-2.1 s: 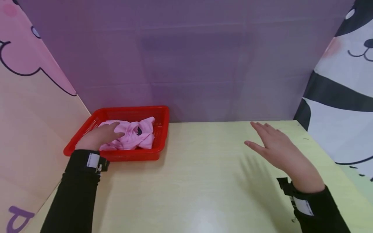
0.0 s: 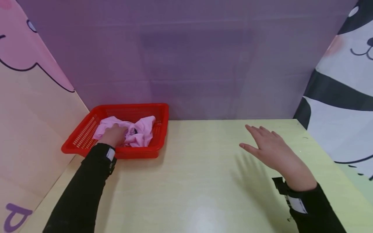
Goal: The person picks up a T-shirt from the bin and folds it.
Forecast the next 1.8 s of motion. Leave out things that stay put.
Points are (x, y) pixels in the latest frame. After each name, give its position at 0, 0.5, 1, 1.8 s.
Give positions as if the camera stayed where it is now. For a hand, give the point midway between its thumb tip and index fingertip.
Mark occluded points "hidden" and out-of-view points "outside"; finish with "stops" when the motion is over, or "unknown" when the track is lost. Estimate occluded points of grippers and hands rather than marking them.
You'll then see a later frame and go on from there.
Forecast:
pink T-shirt: (129, 131) (127, 130) (130, 122) (129, 110)
left hand: (129, 136) (127, 129) (128, 112) (121, 93)
right hand: (244, 136) (245, 135) (246, 135) (239, 130)

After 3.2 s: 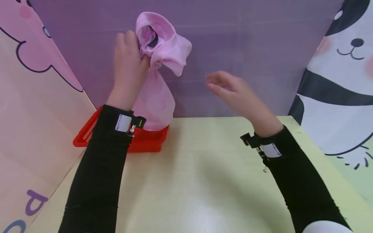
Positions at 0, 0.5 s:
pink T-shirt: (157, 71) (180, 67)
left hand: (145, 44) (171, 49)
right hand: (208, 83) (209, 65)

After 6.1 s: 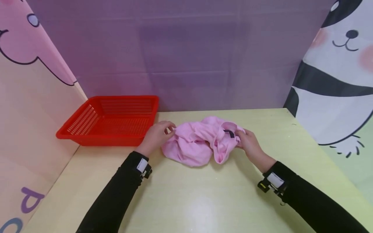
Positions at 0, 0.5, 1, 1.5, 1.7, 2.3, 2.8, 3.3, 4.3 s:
pink T-shirt: (203, 140) (202, 141) (202, 141) (203, 142) (203, 142) (201, 143) (202, 142) (204, 136) (207, 117)
left hand: (177, 131) (174, 132) (172, 132) (175, 135) (173, 138) (175, 148) (172, 148) (161, 131) (136, 103)
right hand: (235, 131) (235, 132) (235, 134) (235, 130) (236, 128) (220, 142) (223, 138) (242, 111) (267, 85)

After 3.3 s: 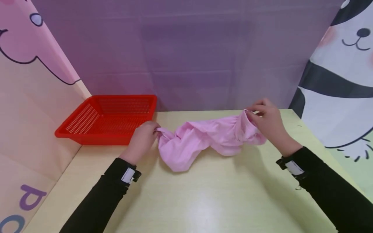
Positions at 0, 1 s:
pink T-shirt: (207, 137) (212, 118)
left hand: (162, 132) (137, 102)
right hand: (247, 112) (275, 85)

